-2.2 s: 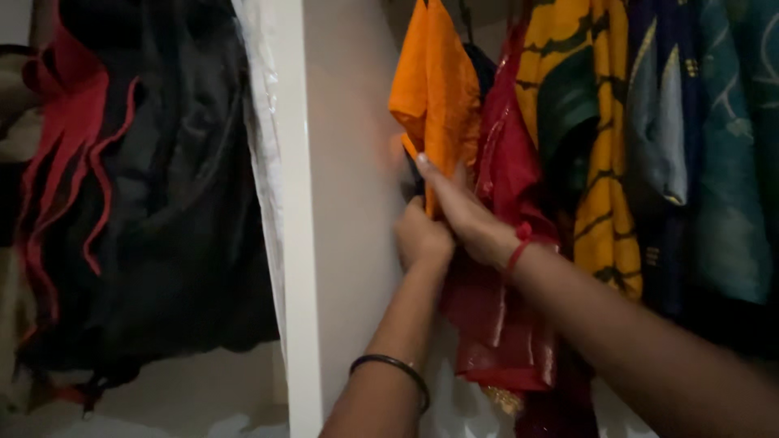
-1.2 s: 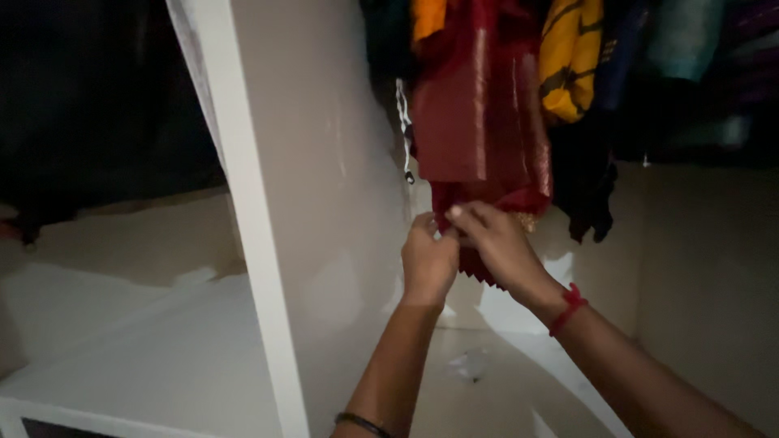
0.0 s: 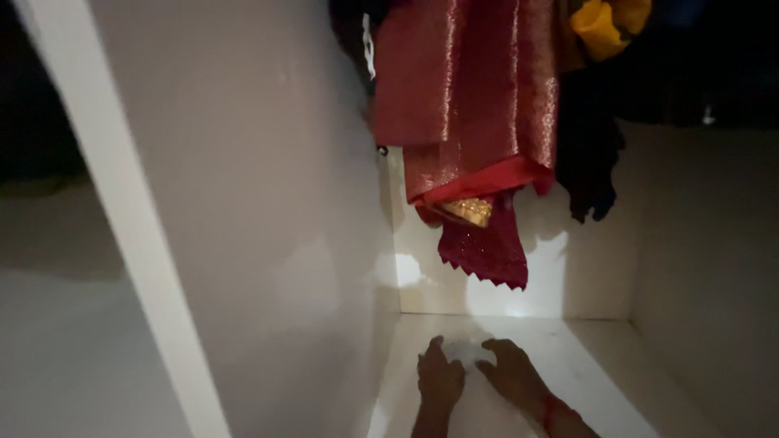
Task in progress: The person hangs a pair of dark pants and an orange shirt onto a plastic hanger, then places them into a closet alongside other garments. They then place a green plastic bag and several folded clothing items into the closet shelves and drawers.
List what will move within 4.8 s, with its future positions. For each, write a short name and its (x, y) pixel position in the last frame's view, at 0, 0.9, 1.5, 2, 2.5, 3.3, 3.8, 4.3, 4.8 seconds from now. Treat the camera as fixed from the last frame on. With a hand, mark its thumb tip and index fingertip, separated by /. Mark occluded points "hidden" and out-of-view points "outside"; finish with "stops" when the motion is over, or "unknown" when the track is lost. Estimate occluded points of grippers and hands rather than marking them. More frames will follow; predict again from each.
small crumpled white packet: (464, 353) (469, 352) (563, 341) (691, 393) (699, 411) (705, 423) (705, 423) hidden hidden
left hand: (458, 364)/(437, 340) (454, 370)/(447, 345) (523, 359)/(503, 327) (650, 424)/(643, 384) outside/(680, 424) outside/(504, 428) outside unknown
right hand: (480, 362)/(486, 345) (475, 383)/(476, 334) (566, 351)/(578, 355) (703, 403)/(707, 386) outside/(726, 422) outside outside outside unknown

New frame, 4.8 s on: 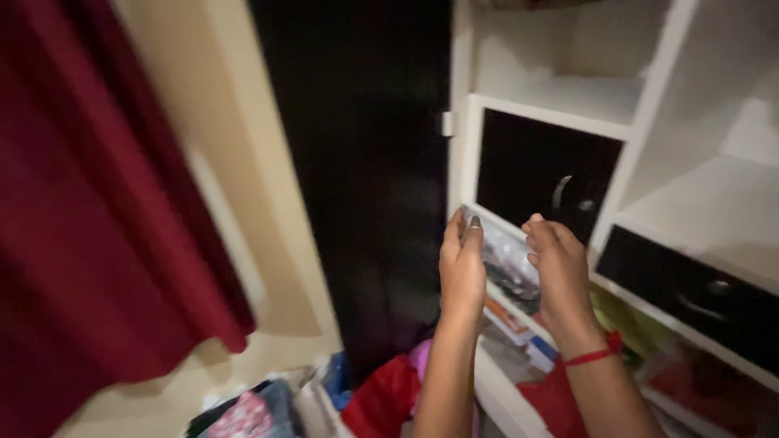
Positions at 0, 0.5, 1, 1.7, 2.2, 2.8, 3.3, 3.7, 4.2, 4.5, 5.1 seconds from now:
left hand: (474, 220)/(461, 205) (275, 313)/(274, 287) (104, 347)/(109, 317) (17, 410)/(28, 378) outside outside outside outside outside outside outside
right hand: (539, 219)/(525, 223) (338, 292)/(331, 301) (166, 318)/(166, 326) (91, 364)/(93, 380) outside outside outside outside outside outside outside/(90, 436)

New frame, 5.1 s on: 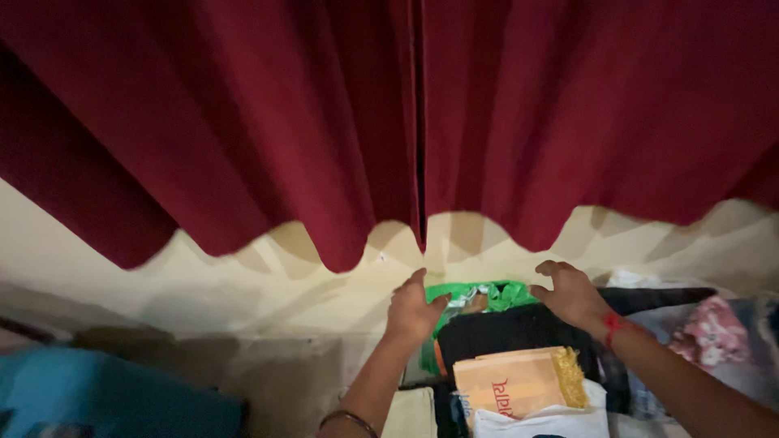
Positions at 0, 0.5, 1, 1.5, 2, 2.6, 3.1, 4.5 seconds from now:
green plastic bag: (477, 302) (477, 302) (467, 309) (469, 309) (476, 320) (503, 303) (549, 272) hidden
left hand: (446, 298)/(420, 269) (427, 339)/(409, 299) (433, 332)/(419, 296) (437, 322)/(426, 288) (415, 315)/(415, 318) (404, 279)/(408, 280) (384, 225)/(389, 226) unknown
right hand: (532, 287)/(540, 270) (519, 310)/(516, 286) (511, 303)/(510, 278) (517, 287)/(513, 286) (529, 292)/(521, 290) (576, 242)/(561, 236) (651, 175)/(628, 161) unknown

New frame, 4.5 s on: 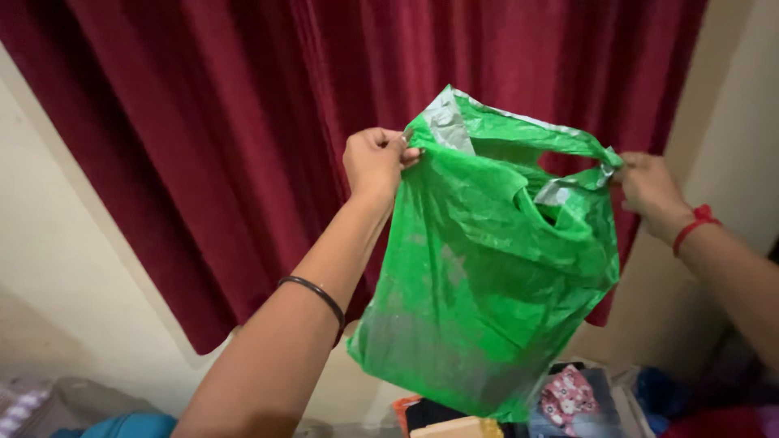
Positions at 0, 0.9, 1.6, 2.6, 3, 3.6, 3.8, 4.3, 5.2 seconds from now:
green plastic bag: (487, 268) (546, 296) (543, 283) (647, 362) outside outside outside hidden hidden
left hand: (401, 135)/(409, 142) (489, 75)/(498, 84) (475, 68)/(487, 72) (426, 94)/(438, 94) (615, 226)/(572, 151) outside outside unknown
right hand: (614, 166)/(602, 167) (642, 277)/(604, 232) (748, 265)/outside outside outside outside unknown

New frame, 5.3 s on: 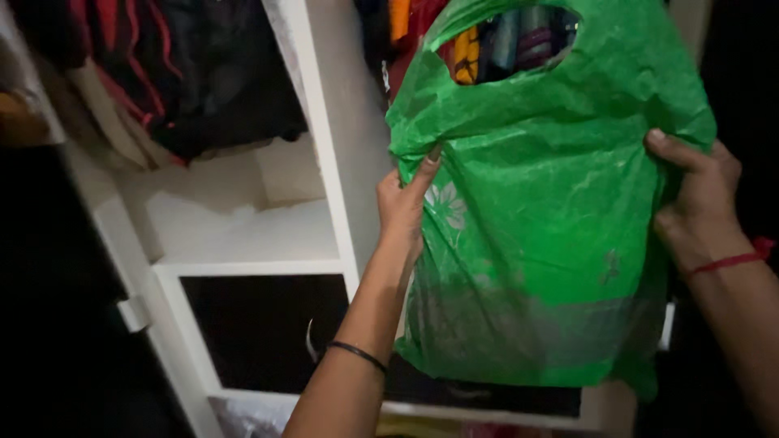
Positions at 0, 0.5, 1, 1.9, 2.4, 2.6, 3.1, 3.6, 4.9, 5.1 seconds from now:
green plastic bag: (542, 207) (494, 183) (473, 180) (477, 181) (482, 193) (481, 193) (482, 196) (484, 202) (482, 213) (494, 220)
left hand: (433, 158)/(433, 154) (404, 131)/(403, 130) (398, 136)/(400, 135) (403, 113)/(410, 115) (394, 104)/(399, 123) (391, 107)/(399, 120) (389, 117)/(379, 108) (388, 110)/(407, 107) (420, 149)/(425, 166) (437, 151)/(441, 166)
right hand: (649, 136)/(659, 107) (575, 112)/(581, 97) (542, 121)/(546, 108) (554, 91)/(550, 99) (558, 75)/(551, 84) (565, 72)/(557, 82) (574, 77)/(562, 87) (571, 94)/(557, 104) (523, 167)/(546, 143) (527, 166)/(551, 146)

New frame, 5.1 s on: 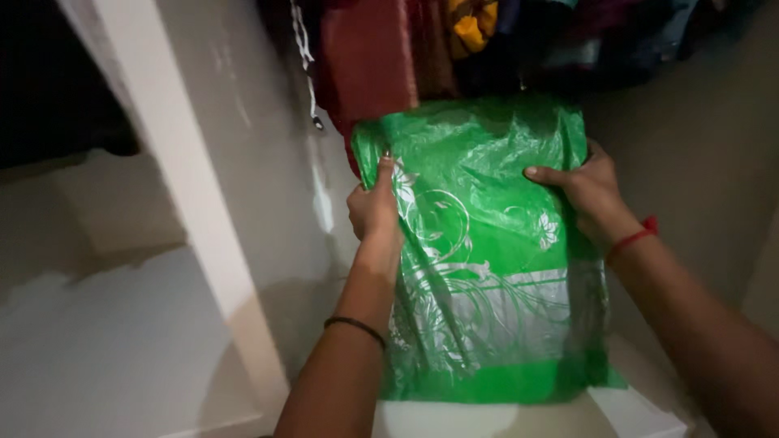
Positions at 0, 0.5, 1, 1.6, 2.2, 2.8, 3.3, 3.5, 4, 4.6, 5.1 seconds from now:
green plastic bag: (484, 249) (495, 212) (503, 185) (488, 150) (526, 205) (514, 190) (508, 184) (512, 183) stops
left hand: (390, 155)/(390, 176) (407, 132)/(402, 144) (418, 116)/(406, 119) (460, 134)/(413, 136) (496, 158)/(473, 160) (481, 166)/(457, 167) (498, 195)/(468, 196) (497, 194)/(471, 196) (502, 192)/(475, 191) (509, 202)/(474, 212) (511, 205)/(478, 213)
right hand: (527, 171)/(546, 143) (530, 146)/(533, 150) (532, 120)/(536, 139) (512, 108)/(529, 105) (554, 145)/(591, 132) (533, 141)/(577, 125) (508, 215)/(561, 187) (513, 213)/(550, 197) (515, 213)/(553, 205) (524, 253)/(545, 239) (524, 256)/(552, 246)

